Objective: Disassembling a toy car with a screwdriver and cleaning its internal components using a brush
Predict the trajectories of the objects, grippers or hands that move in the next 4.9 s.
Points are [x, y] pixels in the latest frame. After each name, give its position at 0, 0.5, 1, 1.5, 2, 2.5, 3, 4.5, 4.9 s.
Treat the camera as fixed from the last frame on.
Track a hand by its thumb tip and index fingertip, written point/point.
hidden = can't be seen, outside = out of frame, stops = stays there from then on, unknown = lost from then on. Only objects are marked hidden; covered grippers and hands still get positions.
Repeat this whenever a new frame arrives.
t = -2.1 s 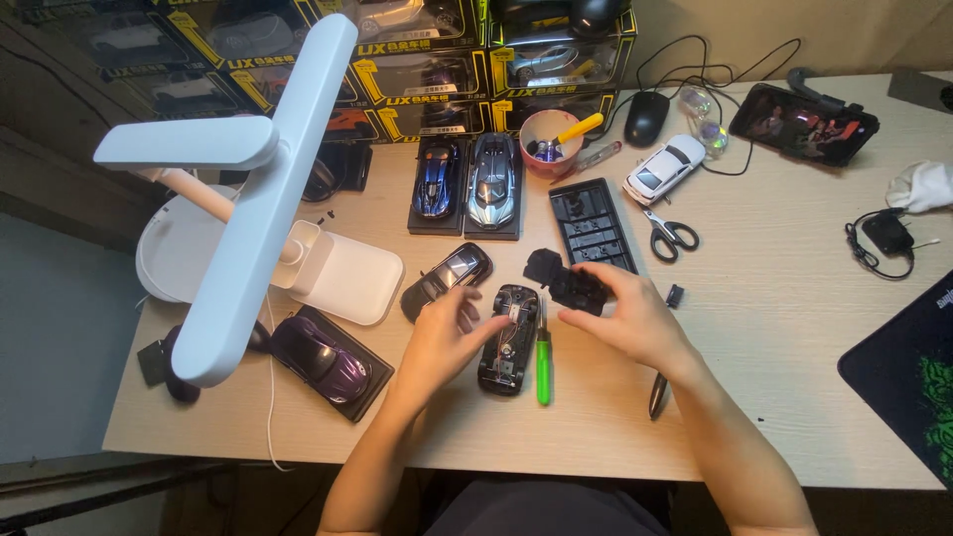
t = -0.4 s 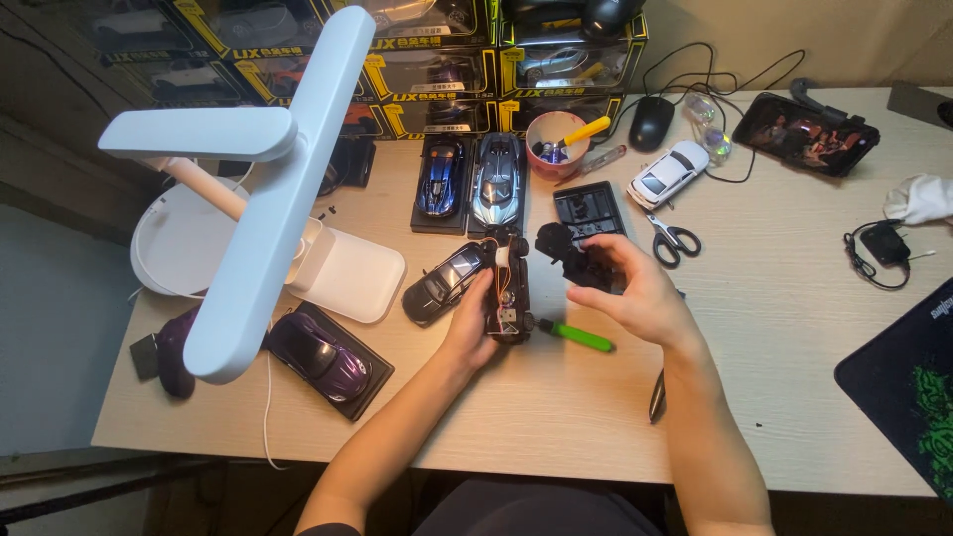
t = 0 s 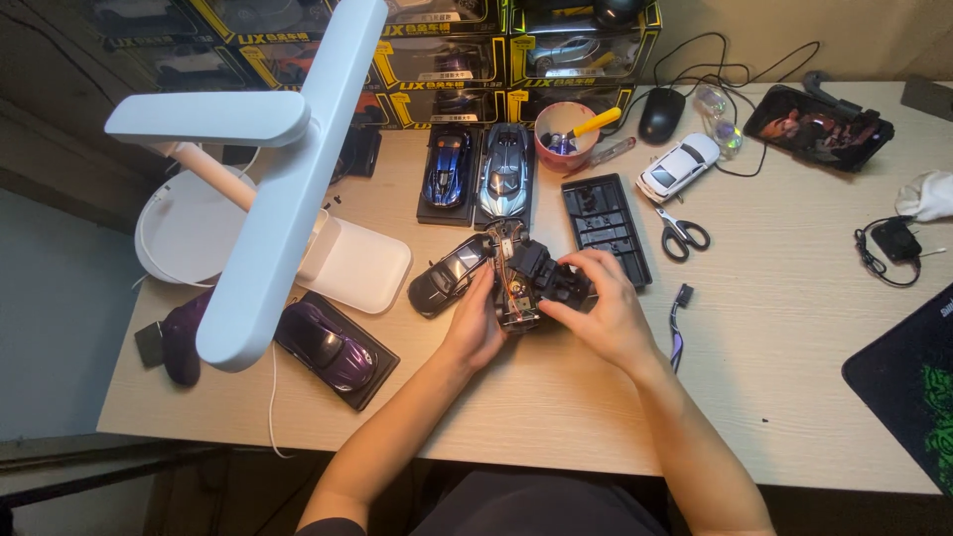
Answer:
black toy car chassis with wheels and wires: [514, 278] [526, 288] [532, 295] [533, 295] [532, 288] [537, 298] [536, 302] [524, 316] [526, 321]
black toy car interior seat piece: [551, 275] [564, 284] [557, 303] [562, 276] [551, 276] [541, 282] [534, 287] [525, 301] [526, 305]
left hand: [498, 252]/[501, 246] [502, 275]/[527, 263] [499, 275]/[534, 269] [500, 274]/[539, 269] [503, 286]/[531, 263] [514, 296]/[538, 274] [518, 290]/[540, 271] [515, 290]/[523, 296] [515, 301]/[519, 304]
right hand: [546, 307]/[562, 263] [572, 302]/[561, 258] [579, 302]/[551, 274] [566, 303]/[570, 257] [542, 304]/[572, 273] [529, 301]/[560, 275] [571, 273]/[565, 268] [538, 292]/[537, 299] [533, 299]/[542, 309]

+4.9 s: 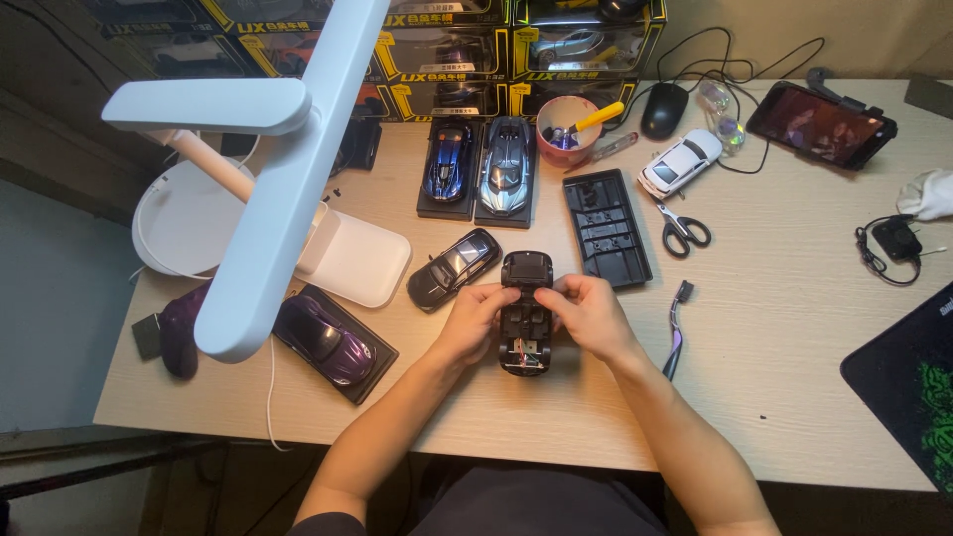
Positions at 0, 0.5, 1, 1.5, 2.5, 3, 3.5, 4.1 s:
black toy car chassis with wheels and wires: [526, 316] [530, 303] [528, 297] [527, 297] [526, 294] [528, 291] stops
black toy car interior seat piece: [526, 299] [529, 287] [526, 280] [528, 280] [527, 277] [529, 273] [528, 275] [531, 266]
left hand: [515, 295]/[519, 299] [515, 282]/[530, 287] [527, 299]/[529, 273] [528, 300]/[530, 270] [527, 295]/[525, 272] [525, 292]/[525, 268] [525, 293]/[525, 269] [517, 284]/[522, 262]
right hand: [533, 294]/[542, 303] [544, 276]/[540, 284] [536, 303]/[537, 283] [538, 299]/[542, 278] [536, 300]/[541, 277] [536, 295]/[541, 273] [533, 296]/[539, 275] [548, 289]/[546, 268]

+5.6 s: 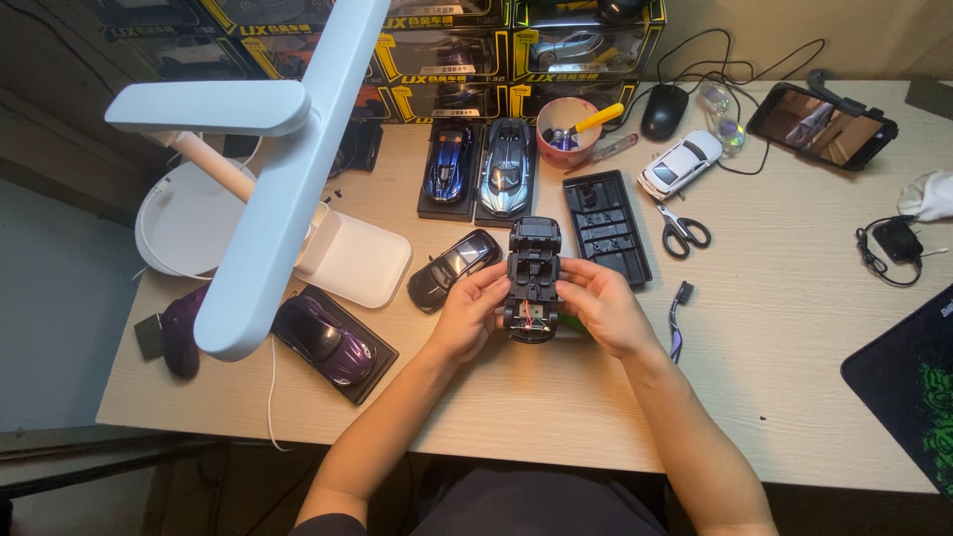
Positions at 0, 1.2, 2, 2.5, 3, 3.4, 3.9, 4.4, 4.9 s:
black toy car interior seat piece: [533, 264] [532, 268] [534, 271] [523, 263] [520, 271] [520, 280] [518, 281] [520, 289] [522, 302]
left hand: [510, 283]/[519, 262] [517, 293]/[518, 265] [514, 288]/[514, 263] [516, 289]/[507, 274] [514, 292]/[499, 264] [519, 307]/[501, 258] [523, 308]/[502, 259] [530, 316]/[507, 268] [491, 294]/[504, 280]
right hand: [554, 286]/[547, 262] [545, 292]/[543, 269] [546, 290]/[545, 265] [541, 296]/[551, 255] [545, 320]/[560, 270] [548, 307]/[559, 280] [554, 297]/[554, 294] [560, 285]/[557, 294] [563, 283]/[559, 295]

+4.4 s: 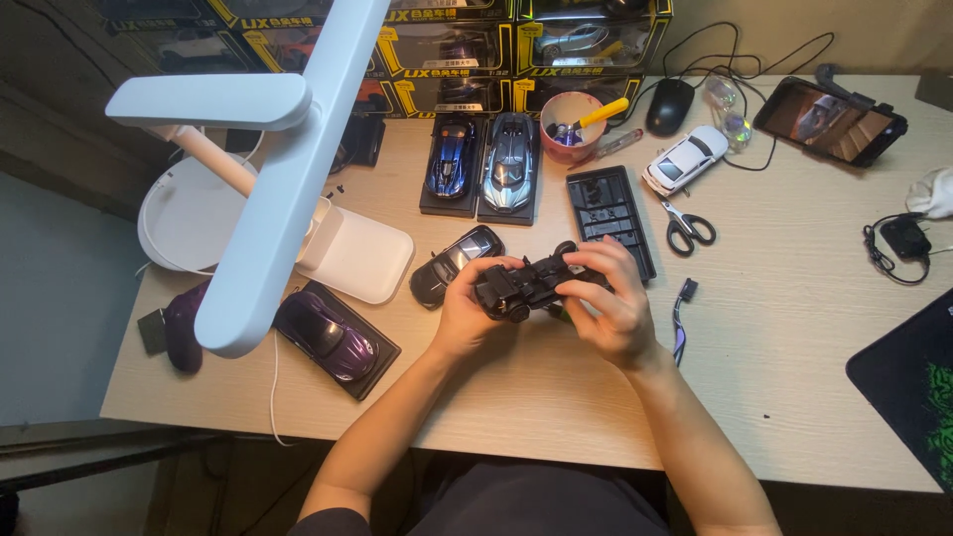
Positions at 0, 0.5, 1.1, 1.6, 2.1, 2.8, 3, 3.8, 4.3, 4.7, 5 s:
black toy car chassis with wheels and wires: [536, 286] [537, 287] [536, 297] [535, 285] [538, 284] [532, 304] [531, 306] [537, 313] [532, 309] [539, 296] [538, 293]
black toy car interior seat piece: [521, 286] [524, 299] [530, 315] [533, 301] [540, 302] [532, 322] [530, 324] [538, 331] [532, 327] [540, 314] [539, 311]
left hand: [532, 313]/[508, 265] [492, 291]/[506, 277] [517, 288]/[526, 282] [518, 282]/[520, 276] [524, 283]/[528, 276] [525, 297]/[518, 299] [524, 297]/[516, 298] [526, 294]/[517, 305] [525, 293]/[516, 301] [516, 281]/[519, 289] [516, 278]/[522, 284]
right hand: [562, 282]/[559, 291] [565, 280]/[560, 292] [564, 280]/[558, 290] [551, 283]/[541, 280] [556, 276]/[550, 289] [542, 302]/[555, 311] [540, 301]/[553, 313] [534, 291]/[549, 307] [534, 293]/[546, 308] [546, 278]/[548, 297] [554, 274]/[546, 290]

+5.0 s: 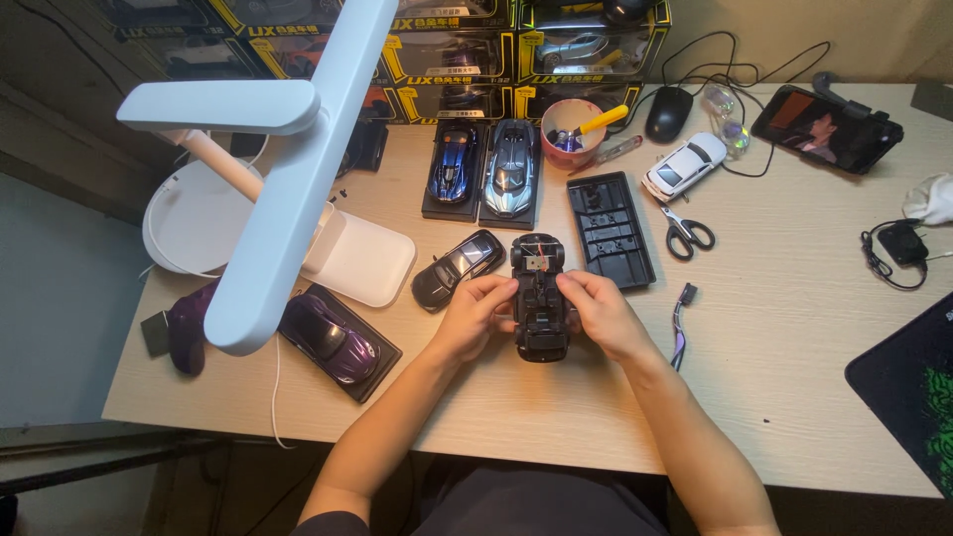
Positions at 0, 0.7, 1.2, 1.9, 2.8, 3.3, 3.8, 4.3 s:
black toy car chassis with wheels and wires: [539, 296] [537, 295] [536, 296] [530, 283] [532, 278] [527, 274] [534, 280] [536, 283]
black toy car interior seat piece: [541, 314] [537, 312] [535, 313] [535, 296] [529, 293] [526, 287] [531, 295] [533, 298]
left hand: [517, 282]/[523, 287] [513, 279]/[522, 284] [516, 282]/[521, 284] [504, 272]/[510, 271] [510, 280]/[513, 263] [508, 276]/[512, 259] [514, 281]/[517, 263] [516, 286]/[519, 268]
right hand: [555, 277]/[547, 294] [561, 275]/[548, 295] [560, 281]/[548, 299] [549, 295]/[564, 257] [533, 311]/[531, 279] [535, 302]/[535, 296] [536, 331]/[535, 302] [541, 334]/[537, 302]

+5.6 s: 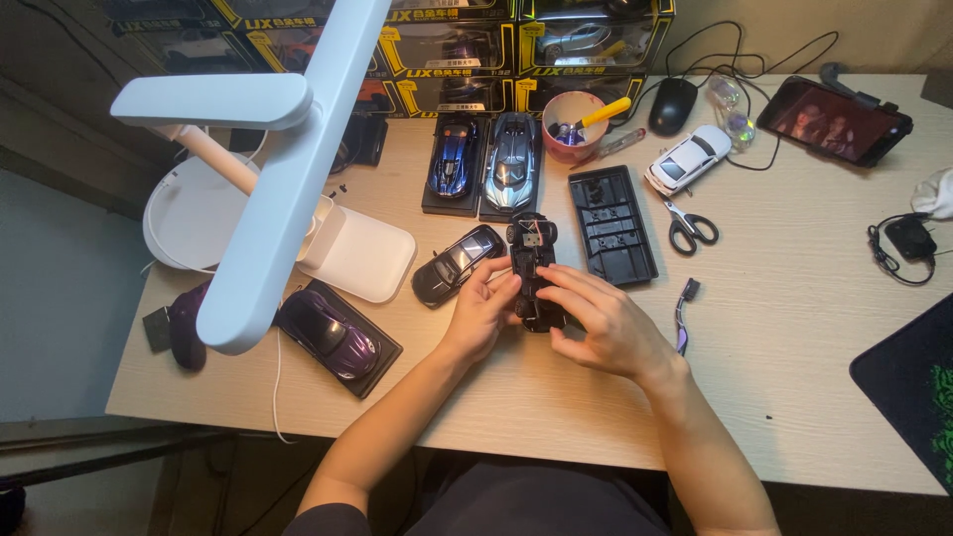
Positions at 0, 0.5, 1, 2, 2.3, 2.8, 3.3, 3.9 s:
black toy car chassis with wheels and wires: [535, 272] [536, 275] [535, 275] [540, 283] [537, 283] [544, 298] [534, 308] [532, 313]
black toy car interior seat piece: [536, 287] [541, 289] [540, 290] [541, 299] [539, 299] [542, 316] [534, 326] [531, 331]
left hand: [515, 281]/[517, 261] [522, 284]/[519, 264] [520, 284]/[520, 261] [525, 291]/[520, 274] [522, 293]/[518, 275] [522, 288]/[523, 284] [523, 292]/[520, 289] [527, 297]/[527, 296]
right hand: [552, 324]/[539, 294] [559, 325]/[545, 295] [558, 327]/[543, 296] [554, 287]/[545, 280] [551, 287]/[542, 279] [554, 283]/[555, 296] [539, 292]/[545, 308] [543, 293]/[551, 312]

